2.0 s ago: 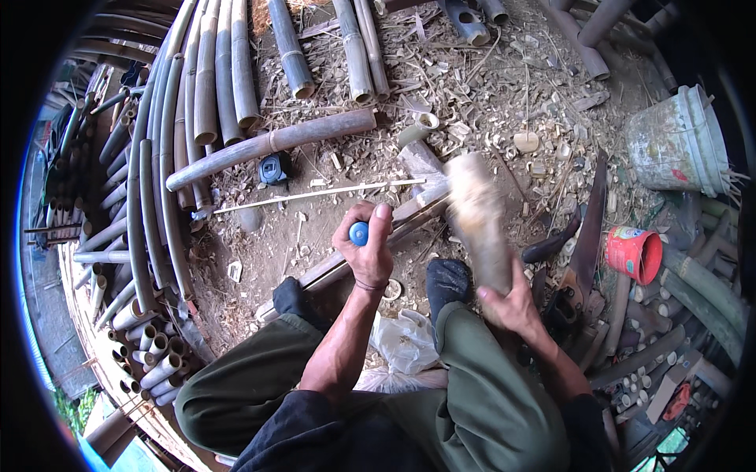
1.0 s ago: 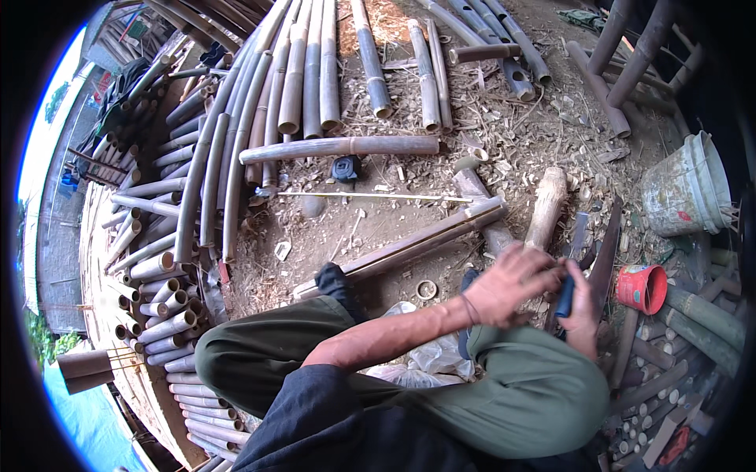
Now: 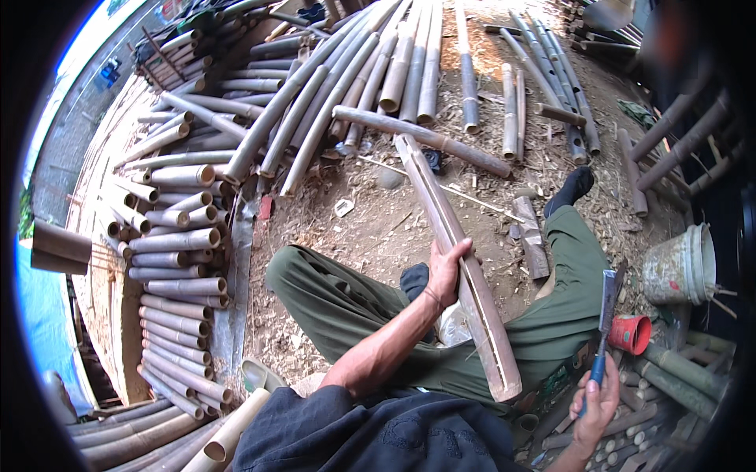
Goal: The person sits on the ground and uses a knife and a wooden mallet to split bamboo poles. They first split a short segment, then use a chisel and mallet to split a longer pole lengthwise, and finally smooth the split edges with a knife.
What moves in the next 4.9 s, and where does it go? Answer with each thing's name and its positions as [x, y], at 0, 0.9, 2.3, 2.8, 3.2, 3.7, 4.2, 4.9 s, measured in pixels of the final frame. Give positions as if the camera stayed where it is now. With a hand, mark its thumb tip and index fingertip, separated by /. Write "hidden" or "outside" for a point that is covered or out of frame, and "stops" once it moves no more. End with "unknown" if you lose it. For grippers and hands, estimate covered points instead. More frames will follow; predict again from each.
blue-handled chisel: [602, 340] [498, 342] [447, 244] [429, 214] [420, 204] [473, 248] [491, 321] [450, 254]
bamboo pole with lengthwise slit: [459, 260] [448, 279] [445, 272] [447, 269] [444, 268] [447, 272] stops
left hand: [471, 238]/[458, 237] [433, 264]/[447, 273] [438, 268]/[447, 272] [441, 268]/[448, 273] [441, 266]/[447, 274] [431, 273]/[459, 277] stops
right hand: [595, 381]/[610, 354] [515, 376]/[512, 353] [459, 261]/[458, 247] [439, 229]/[438, 217] [429, 215]/[427, 204] [489, 270]/[488, 253] [511, 349]/[506, 326] [466, 279]/[463, 259]

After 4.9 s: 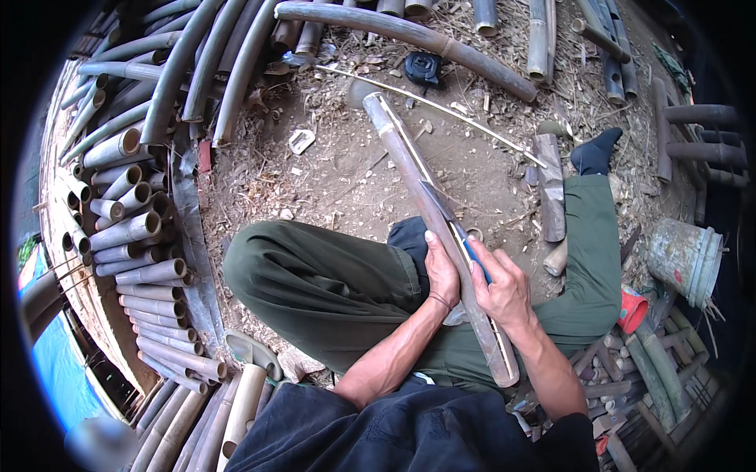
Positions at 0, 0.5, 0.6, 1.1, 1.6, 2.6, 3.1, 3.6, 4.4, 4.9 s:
blue-handled chisel: [456, 228] [426, 172] [428, 172] [417, 158] [428, 106] [523, 282] [489, 302] [447, 222] [462, 176] [471, 269]
bamboo pole with lengthwise slit: [446, 235] [445, 232] [447, 231] [447, 230] [448, 229] [467, 240] [448, 241] [442, 236] [447, 236] [448, 237]
left hand: [425, 234]/[454, 235] [429, 238]/[449, 231] [431, 239]/[448, 231] [430, 237]/[449, 233] [441, 234]/[452, 230] [433, 216]/[474, 226] [425, 233]/[454, 236] [425, 235]/[451, 233] [424, 237]/[464, 240] [429, 236]/[462, 243]
right hand: [475, 268]/[474, 241] [445, 199]/[441, 175] [447, 202]/[442, 177] [431, 181]/[428, 157] [440, 135]/[437, 126] [534, 327]/[543, 293] [503, 342]/[507, 314] [467, 257]/[466, 229] [487, 218]/[486, 181] [490, 306]/[487, 279]

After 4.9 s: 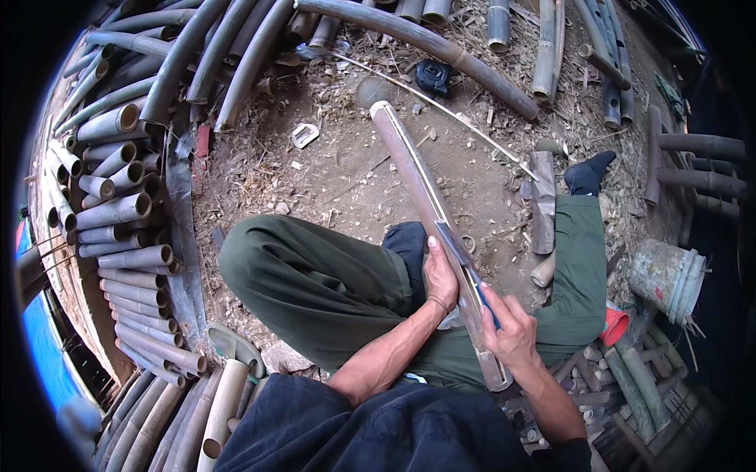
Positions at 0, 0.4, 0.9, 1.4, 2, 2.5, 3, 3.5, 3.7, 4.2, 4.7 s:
blue-handled chisel: [469, 274] [449, 226] [406, 133] [404, 135] [493, 319] [477, 298] [456, 241] [423, 168] [407, 147] [426, 153] [450, 212]
left hand: [427, 240]/[457, 249] [430, 240]/[455, 245] [433, 240]/[453, 244] [432, 240]/[452, 245] [418, 234]/[458, 241] [416, 235]/[457, 243] [418, 235]/[451, 240] [421, 234]/[445, 235] [420, 237]/[445, 236] [425, 225]/[444, 234] [420, 231]/[450, 235]
right hand: [485, 311]/[484, 284] [464, 256]/[461, 229] [415, 154]/[414, 133] [413, 155]/[413, 139] [507, 355]/[509, 331] [490, 335]/[493, 311] [470, 273]/[471, 249] [432, 192]/[432, 170] [417, 169]/[417, 151] [431, 176]/[433, 157] [456, 245]/[458, 218]

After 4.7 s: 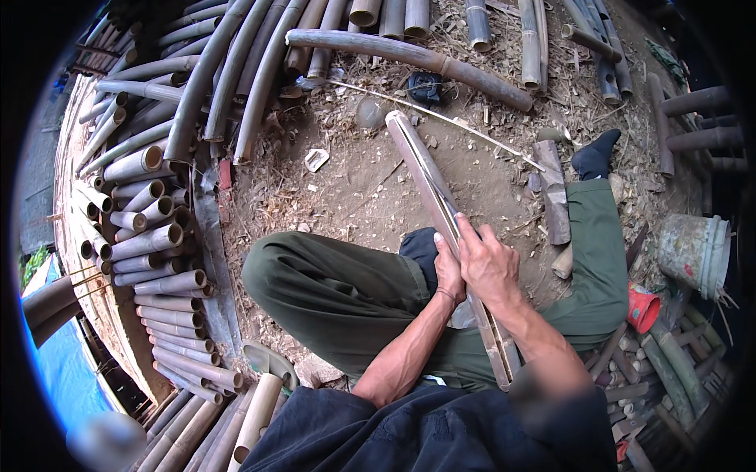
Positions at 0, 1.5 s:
blue-handled chisel: [452, 212] [468, 149]
right hand: [462, 243]/[461, 217] [477, 201]/[482, 162]

